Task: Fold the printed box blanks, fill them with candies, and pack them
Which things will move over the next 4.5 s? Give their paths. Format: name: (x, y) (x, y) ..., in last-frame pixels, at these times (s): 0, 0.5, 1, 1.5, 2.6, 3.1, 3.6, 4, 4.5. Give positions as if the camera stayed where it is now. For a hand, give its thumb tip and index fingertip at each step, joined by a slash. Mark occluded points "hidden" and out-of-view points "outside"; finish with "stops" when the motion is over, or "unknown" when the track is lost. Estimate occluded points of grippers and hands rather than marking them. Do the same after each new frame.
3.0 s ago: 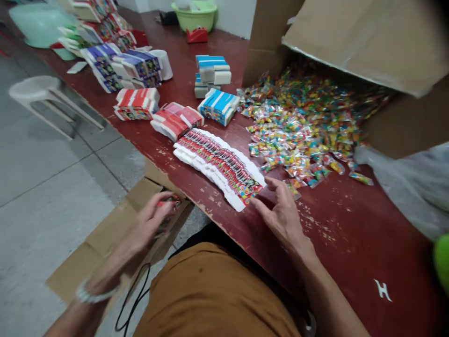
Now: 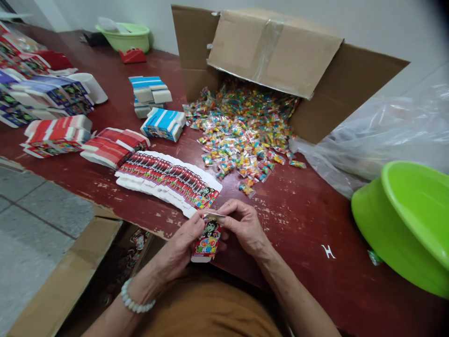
red printed candy box: (207, 238) (208, 237) (207, 237) (208, 249) (208, 230) (209, 230) (210, 227) (210, 238) (206, 241)
wrapped colorful candy: (246, 189) (246, 189) (246, 189) (242, 186) (216, 217) (214, 219) hidden hidden hidden
left hand: (209, 220)/(214, 216) (208, 211)/(219, 224) (206, 213)/(214, 205) (211, 245)/(208, 233) (224, 239)/(218, 219) (224, 236)/(218, 215) (222, 233)/(219, 215) (215, 219)/(223, 213) (208, 207)/(221, 213)
right hand: (216, 217)/(221, 218) (215, 214)/(212, 215) (214, 219)/(212, 225) (240, 195)/(240, 184) (227, 210)/(224, 202) (226, 210)/(224, 216) (219, 211)/(218, 207) (218, 224)/(214, 208) (213, 223)/(207, 223)

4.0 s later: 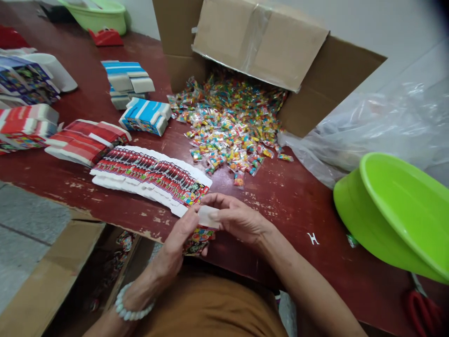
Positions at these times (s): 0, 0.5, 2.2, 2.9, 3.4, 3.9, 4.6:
red printed candy box: (194, 194) (194, 194) (194, 199) (201, 231) (199, 230) (201, 239) (210, 215)
left hand: (205, 216)/(214, 209) (197, 204)/(211, 210) (122, 241)/(114, 225) (211, 240)/(215, 241) (212, 237)/(215, 240) (218, 250)/(210, 259) (215, 219)/(205, 205)
right hand: (208, 221)/(204, 204) (203, 220)/(196, 221) (194, 197)/(208, 182) (209, 204)/(208, 198) (204, 232)/(203, 219) (216, 242)/(207, 224) (215, 205)/(215, 213)

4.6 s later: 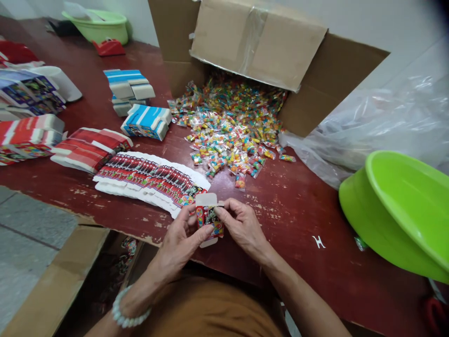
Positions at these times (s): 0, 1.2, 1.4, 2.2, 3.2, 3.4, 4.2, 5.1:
red printed candy box: (209, 220) (208, 237) (202, 240) (203, 234) (197, 220) (207, 232) (206, 234) (201, 240)
left hand: (214, 225)/(205, 210) (208, 218)/(203, 222) (207, 218)/(201, 211) (202, 209)/(217, 213) (196, 213)/(182, 206) (211, 235)/(203, 218) (207, 208)/(217, 212) (198, 206)/(218, 206)
right hand: (214, 209)/(215, 218) (212, 215)/(214, 208) (211, 218)/(214, 215) (211, 213)/(210, 216) (235, 198)/(235, 192) (223, 205)/(224, 196) (228, 203)/(225, 198) (215, 222)/(213, 225)

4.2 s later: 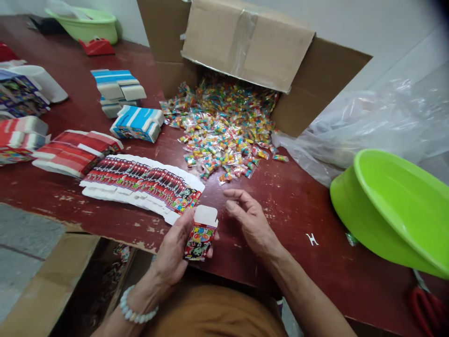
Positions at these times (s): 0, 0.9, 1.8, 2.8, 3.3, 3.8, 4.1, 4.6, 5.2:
red printed candy box: (201, 238) (196, 244) (75, 305) hidden hidden hidden hidden hidden hidden
red printed candy box: (186, 200) (186, 200) (181, 207) (185, 218) (188, 250) (192, 231) (197, 222) (195, 237) (193, 238)
right hand: (222, 205)/(220, 200) (209, 224)/(207, 228) (188, 200)/(203, 183) (203, 200)/(203, 198) (195, 215)/(189, 209) (197, 221)/(201, 202) (201, 214)/(211, 198) (198, 217)/(202, 207) (198, 217)/(199, 215)

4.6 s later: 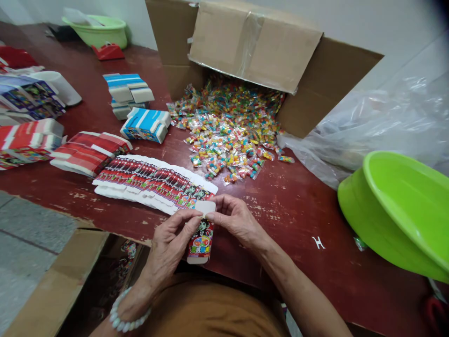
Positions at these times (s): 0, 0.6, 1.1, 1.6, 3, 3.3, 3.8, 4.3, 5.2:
red printed candy box: (201, 236) (199, 236) (199, 238) (197, 237) (210, 243) (207, 236) (204, 239) (201, 239) (196, 231)
wrapped colorful candy: hidden hidden hidden (227, 180) (220, 221) hidden hidden hidden hidden
left hand: (201, 219)/(200, 219) (196, 212)/(211, 229) (197, 213)/(215, 225) (205, 229)/(203, 219) (224, 246)/(222, 227) (223, 235)/(217, 216) (208, 212)/(216, 221) (197, 208)/(215, 216) (194, 209)/(209, 207)
right hand: (204, 217)/(207, 207) (203, 216)/(205, 215) (205, 217)/(207, 224) (229, 185)/(225, 176) (216, 209)/(220, 206) (212, 215)/(208, 217) (213, 219)/(209, 219) (203, 220)/(206, 218) (195, 256)/(193, 209)

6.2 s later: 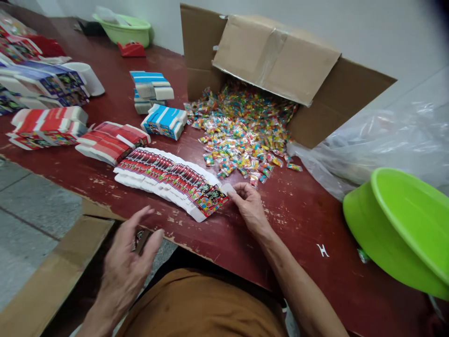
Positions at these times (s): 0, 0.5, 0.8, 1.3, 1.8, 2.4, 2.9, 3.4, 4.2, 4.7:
red printed candy box: (211, 200) (240, 252) (256, 285) (269, 306) outside outside (241, 308) (235, 263) (215, 261) (231, 259)
left hand: (163, 230)/(148, 208) (238, 271)/(246, 254) (250, 275)/(243, 264) (246, 266)/(216, 217) (233, 272)/(209, 245) (230, 251)/(234, 248) (229, 233)/(234, 253) (233, 225)/(227, 210) (218, 252)/(216, 233) (219, 219)/(229, 221)
right hand: (226, 191)/(231, 192) (237, 212)/(234, 205) (251, 222)/(241, 204) (248, 232)/(242, 227) (234, 250)/(235, 246) (234, 258)/(230, 255) (235, 229)/(231, 228) (238, 206)/(232, 206) (243, 209)/(237, 206) (245, 208)/(237, 203)

